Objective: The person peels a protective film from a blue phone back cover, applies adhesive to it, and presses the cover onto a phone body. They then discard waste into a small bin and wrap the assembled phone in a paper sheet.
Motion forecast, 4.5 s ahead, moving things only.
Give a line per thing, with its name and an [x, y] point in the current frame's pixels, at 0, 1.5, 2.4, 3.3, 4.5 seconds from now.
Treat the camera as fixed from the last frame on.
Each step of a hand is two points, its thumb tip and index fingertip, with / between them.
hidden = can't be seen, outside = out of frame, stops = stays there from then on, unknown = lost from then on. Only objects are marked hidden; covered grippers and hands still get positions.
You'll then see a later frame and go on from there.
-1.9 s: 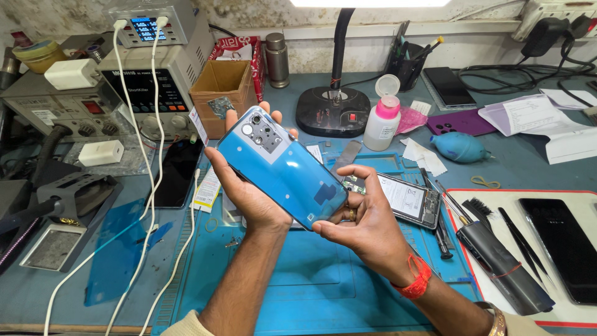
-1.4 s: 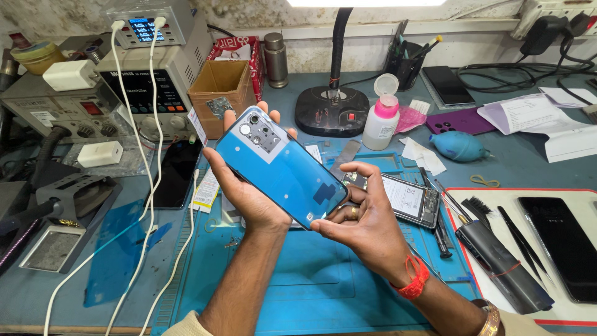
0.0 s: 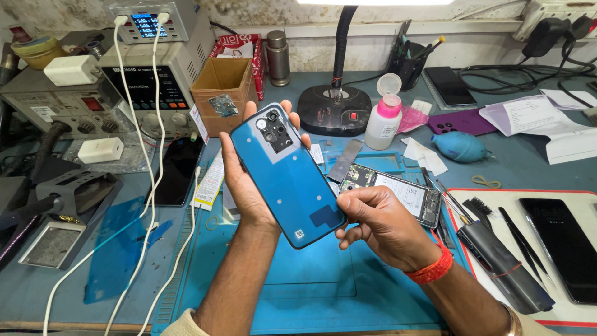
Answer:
phone back cover: [287, 175] [292, 151] [294, 153] [320, 156] [315, 157]
blue protective film: [289, 182] [294, 158] [297, 159] [322, 163] [317, 163]
left hand: [220, 134]/[251, 98] [238, 161]/[309, 128] [247, 160]/[316, 131] [281, 161]/[342, 133] [270, 158]/[329, 130]
right hand: [346, 198]/[333, 210] [338, 199]/[338, 205] [322, 215]/[325, 169] [333, 194]/[329, 168] [323, 213]/[318, 180]

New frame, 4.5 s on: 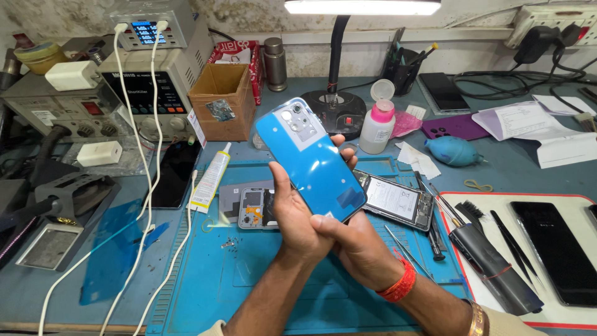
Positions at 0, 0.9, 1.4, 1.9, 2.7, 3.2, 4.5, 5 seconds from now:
phone back cover: [310, 161] [293, 163] [310, 183] [333, 191] [338, 207] [337, 213] [327, 211] [346, 214]
blue protective film: [312, 167] [294, 170] [310, 188] [325, 196] [332, 210] [334, 215] [327, 214] [344, 217]
left hand: [265, 162]/[324, 135] [317, 171]/[308, 156] [326, 190]/[319, 168] [344, 209]/[340, 183] [350, 214]/[344, 168] [349, 214]/[341, 167] [341, 215]/[337, 180] [361, 226]/[355, 187]
right hand: [318, 216]/[314, 184] [349, 195]/[337, 199] [347, 195]/[344, 188] [363, 180]/[362, 173] [368, 180]/[372, 182] [367, 183]/[372, 184] [380, 168]/[368, 156] [357, 180]/[357, 170]

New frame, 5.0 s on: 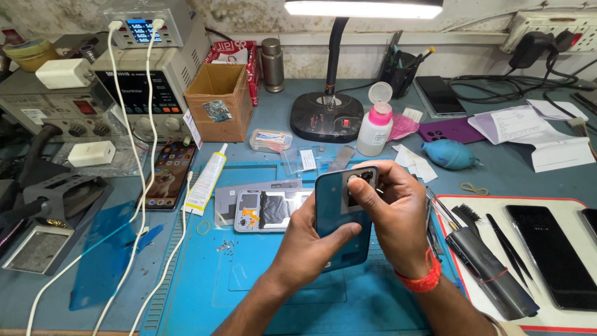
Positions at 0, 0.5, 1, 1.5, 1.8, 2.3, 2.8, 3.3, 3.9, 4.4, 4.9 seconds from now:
phone back cover: [343, 217] [345, 216] [347, 224] [342, 224] [340, 241] [331, 233] [332, 232] [324, 230] [341, 243] [340, 244] [318, 236]
blue protective film: [341, 219] [339, 221] [346, 225] [342, 226] [341, 248] [333, 240] [334, 238] [326, 236] [344, 250] [343, 251] [323, 242]
left hand: [358, 228]/[352, 190] [359, 230]/[351, 182] [361, 232]/[352, 191] [357, 232]/[348, 190] [335, 213]/[337, 199] [322, 203]/[321, 191] [320, 202]/[314, 190] [311, 203]/[306, 192] [332, 218]/[328, 204] [323, 207]/[319, 194] [288, 175]/[292, 183]
right hand: [355, 182]/[354, 172] [356, 181]/[351, 187] [382, 160]/[352, 176] [373, 172]/[360, 168] [373, 168]/[355, 184] [351, 185]/[341, 197] [354, 181]/[339, 202] [345, 197]/[335, 198] [349, 181]/[341, 192] [343, 190]/[336, 194] [331, 208]/[324, 213]

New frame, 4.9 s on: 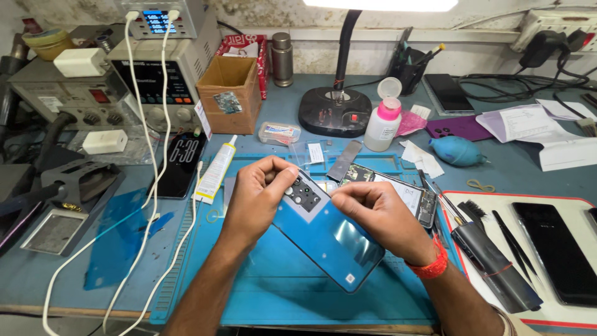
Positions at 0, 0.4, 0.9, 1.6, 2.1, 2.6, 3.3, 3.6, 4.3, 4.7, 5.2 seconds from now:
phone back cover: [324, 229] [315, 243] [260, 198] [317, 236] [317, 250] [314, 239] [312, 238] [324, 239] [315, 239] [244, 166] [293, 196]
blue protective film: [328, 234] [319, 248] [267, 199] [320, 233] [319, 246] [316, 234] [313, 233] [324, 233] [312, 235] [235, 163] [284, 196]
left hand: [295, 168]/[300, 176] [316, 209]/[312, 209] [237, 167]/[242, 172] [327, 202]/[330, 190] [330, 207]/[333, 199] [314, 198]/[317, 194] [312, 174]/[310, 188] [324, 185]/[319, 189] [312, 167]/[306, 177] [204, 113]/[210, 124] [246, 140]/[244, 148]
right hand: [337, 202]/[330, 206] [325, 217]/[323, 223] [339, 198]/[328, 190] [329, 210]/[334, 187] [337, 200]/[338, 199] [346, 188]/[340, 184] [344, 192]/[339, 192] [348, 185]/[337, 195] [330, 211]/[327, 224] [328, 224]/[327, 240] [346, 183]/[341, 197]

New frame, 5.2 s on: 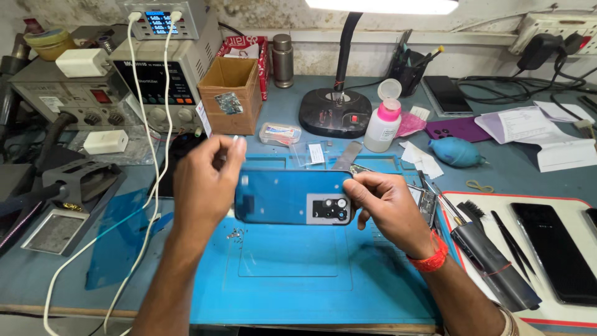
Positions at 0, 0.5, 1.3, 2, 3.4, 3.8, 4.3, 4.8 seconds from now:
phone back cover: [294, 197] [298, 196] [311, 205] [311, 208] [280, 185] stops
blue protective film: [285, 197] [293, 205] [309, 210] [308, 213] [279, 189] [280, 186] stops
left hand: [248, 140]/[245, 149] [307, 161]/[304, 168] [285, 172]/[335, 183] [285, 178]/[330, 190] [306, 195]/[292, 163] [306, 192]/[294, 160] [301, 191]/[290, 158] [300, 195]/[296, 163]
right hand: [346, 183]/[342, 198] [351, 182]/[338, 190] [334, 201]/[340, 173] [319, 224]/[320, 196] [314, 226]/[320, 223] [322, 223]/[328, 220] [333, 211]/[338, 213] [342, 203]/[347, 206]

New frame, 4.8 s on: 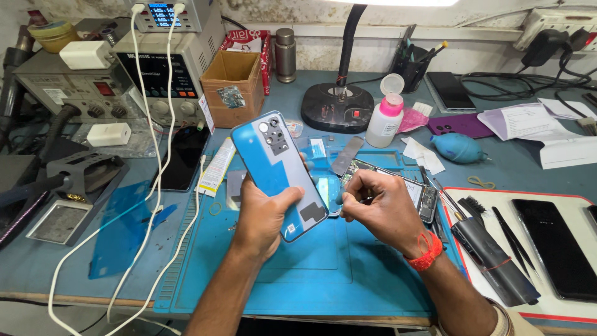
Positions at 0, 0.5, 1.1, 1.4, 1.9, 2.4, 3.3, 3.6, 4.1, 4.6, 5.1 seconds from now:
phone back cover: [279, 175] [303, 178] [312, 182] [310, 194] [290, 189] [256, 173] [242, 189] [127, 203] outside [87, 233] [195, 218]
blue protective film: [278, 179] [297, 185] [323, 186] [333, 192] [323, 210] [298, 204] [312, 120] [204, 163] [122, 224] stops
left hand: [301, 189]/[298, 157] [324, 192]/[318, 167] [325, 200]/[315, 156] [293, 178]/[320, 159] [265, 162]/[305, 159] [208, 155]/[254, 131] [201, 167]/[259, 160] [56, 210]/[124, 156] outside [9, 271]/[96, 181] [140, 209]/[206, 172]
right hand: [343, 198]/[348, 201] [320, 209]/[334, 176] [344, 185]/[351, 185] [359, 179]/[356, 161] [362, 212]/[363, 204] [384, 212]/[384, 214] [356, 94]/[353, 83] [243, 116]/[236, 107] [156, 189]/[146, 170] [311, 183]/[303, 147] [362, 200]/[343, 169]

